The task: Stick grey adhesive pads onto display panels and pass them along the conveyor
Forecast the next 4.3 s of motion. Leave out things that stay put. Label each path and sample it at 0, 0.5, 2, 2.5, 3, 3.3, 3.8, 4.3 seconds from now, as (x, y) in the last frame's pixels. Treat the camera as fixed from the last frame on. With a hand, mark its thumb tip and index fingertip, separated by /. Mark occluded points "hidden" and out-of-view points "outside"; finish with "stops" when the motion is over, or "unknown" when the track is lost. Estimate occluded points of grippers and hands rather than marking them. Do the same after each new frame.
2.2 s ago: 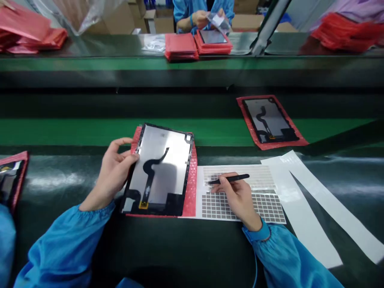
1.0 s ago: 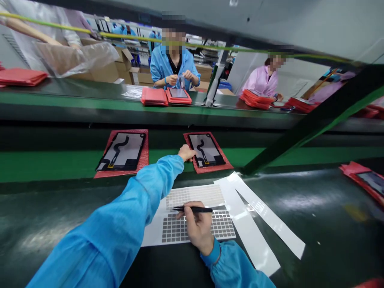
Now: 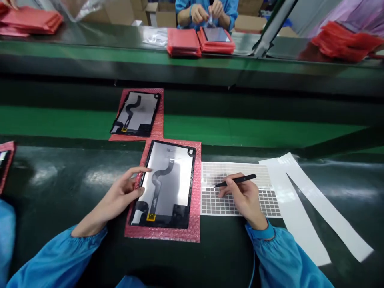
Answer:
black tweezers: (236, 181) (225, 185) (208, 163) (209, 163) (210, 162) (228, 161) (226, 174) (226, 173)
left hand: (147, 187)/(149, 170) (188, 222)/(196, 206) (192, 202)/(192, 182) (192, 202)/(193, 177) (193, 201)/(191, 176) (193, 196)/(190, 174) (206, 213)/(206, 190) (205, 212)/(206, 191)
right hand: (227, 178)/(226, 181) (215, 183)/(214, 187) (201, 162)/(201, 165) (201, 163)/(201, 165) (204, 160)/(203, 163) (221, 159)/(218, 161) (217, 173)/(215, 173) (216, 173)/(215, 173)

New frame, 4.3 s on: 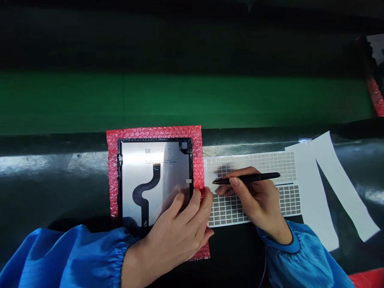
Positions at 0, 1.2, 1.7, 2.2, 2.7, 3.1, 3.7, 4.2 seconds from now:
black tweezers: (247, 178) (168, 159) (142, 156) (144, 156) (145, 155) (145, 155) (145, 152) (269, 196)
display panel on red bubble wrap: (155, 190) (155, 190) (155, 190) (155, 190) (155, 190) (155, 190) (155, 190) (159, 201)
left hand: (212, 228)/(212, 197) (176, 215)/(176, 180) (164, 208)/(169, 188) (166, 204)/(167, 191) (165, 205)/(169, 188) (160, 211)/(163, 191) (167, 227)/(164, 185) (117, 193)/(113, 201)
right hand: (230, 178)/(227, 176) (151, 153)/(159, 159) (123, 155)/(133, 158) (125, 156)/(134, 159) (127, 156)/(134, 160) (127, 156)/(132, 159) (123, 148)/(137, 152) (253, 188)/(243, 181)

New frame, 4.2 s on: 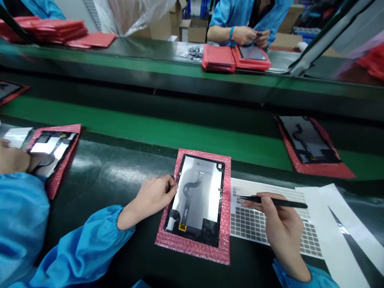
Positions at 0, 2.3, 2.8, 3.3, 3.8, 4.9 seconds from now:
black tweezers: (273, 202) hidden hidden hidden (260, 214) (258, 204)
display panel on red bubble wrap: (197, 200) (164, 126) stops
display panel on red bubble wrap: (307, 140) (265, 131) (194, 197) stops
left hand: (175, 185)/(170, 190) (242, 131)/(241, 115) (176, 205)/(174, 184) (203, 228)/(208, 213) (229, 255)/(234, 232) (231, 255)/(234, 232)

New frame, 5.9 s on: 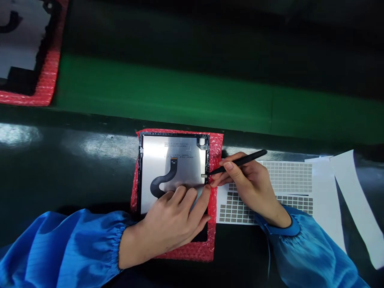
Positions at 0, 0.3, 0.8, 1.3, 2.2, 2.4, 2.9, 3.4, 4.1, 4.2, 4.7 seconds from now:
black tweezers: (238, 162) (238, 162) (238, 163) (238, 162) (275, 190) (267, 182) (266, 181) (268, 177) (170, 149) stops
left hand: (205, 213)/(208, 186) (205, 212)/(207, 185) (206, 210)/(207, 183) (206, 209)/(207, 179) (225, 226)/(226, 197) (224, 225)/(226, 196) (224, 223)/(225, 196) (223, 224)/(226, 195) (171, 205)/(182, 174) (170, 204)/(183, 176) (173, 207)/(183, 181)
right hand: (223, 161)/(221, 165) (224, 161)/(221, 165) (223, 161)/(221, 165) (222, 161)/(220, 164) (254, 186)/(251, 182) (249, 179)/(246, 178) (247, 179)/(245, 177) (254, 174)/(248, 178) (152, 145)/(159, 153) (150, 145)/(156, 152) (153, 148)/(156, 154)

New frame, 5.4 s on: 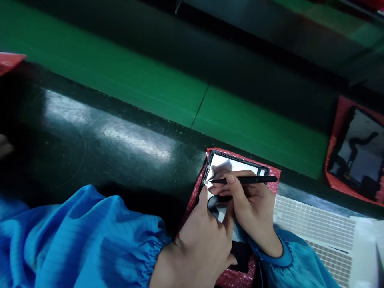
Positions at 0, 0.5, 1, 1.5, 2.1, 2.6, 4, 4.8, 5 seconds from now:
black tweezers: (242, 180) (242, 180) (324, 220) (333, 249) (323, 248) (318, 263) (325, 259) (336, 268) (343, 285)
display panel on red bubble wrap: (229, 212) (229, 212) (229, 212) (232, 233) (246, 100) (201, 84) stops
display panel on red bubble wrap: (360, 152) (360, 152) (360, 152) (360, 152) (360, 152) (284, 125) (218, 220) (223, 223) (221, 214)
left hand: (232, 258)/(224, 209) (231, 256)/(224, 209) (220, 215)/(206, 201) (212, 201)/(202, 196) (231, 57)/(218, 50) (286, 117)/(273, 111) (205, 236)/(191, 203) (206, 249)/(231, 245) outside/(261, 282)
right hand: (226, 174)/(222, 178) (225, 174)/(222, 177) (307, 207)/(294, 205) (324, 241)/(306, 232) (317, 243)/(297, 233) (307, 256)/(297, 253) (310, 251)/(299, 246) (320, 262)/(306, 252) (317, 271)/(304, 259)

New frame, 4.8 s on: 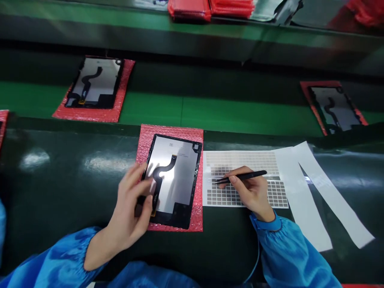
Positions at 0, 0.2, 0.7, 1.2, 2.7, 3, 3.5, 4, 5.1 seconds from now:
black tweezers: (241, 177) (246, 185) (235, 187) (234, 185) (217, 161) (217, 162) (219, 160) (240, 161) (233, 157)
left hand: (152, 200)/(158, 182) (189, 226)/(202, 212) (201, 228)/(203, 200) (205, 225)/(206, 194) (192, 198)/(195, 176) (192, 198)/(195, 174) (193, 196)/(195, 172) (205, 201)/(208, 180) (213, 205)/(213, 181)
right hand: (230, 176)/(227, 177) (230, 183)/(227, 182) (223, 185)/(222, 185) (222, 184)/(222, 185) (207, 159)/(207, 163) (206, 160)/(206, 163) (209, 159)/(208, 162) (228, 158)/(228, 161) (221, 157)/(221, 159)

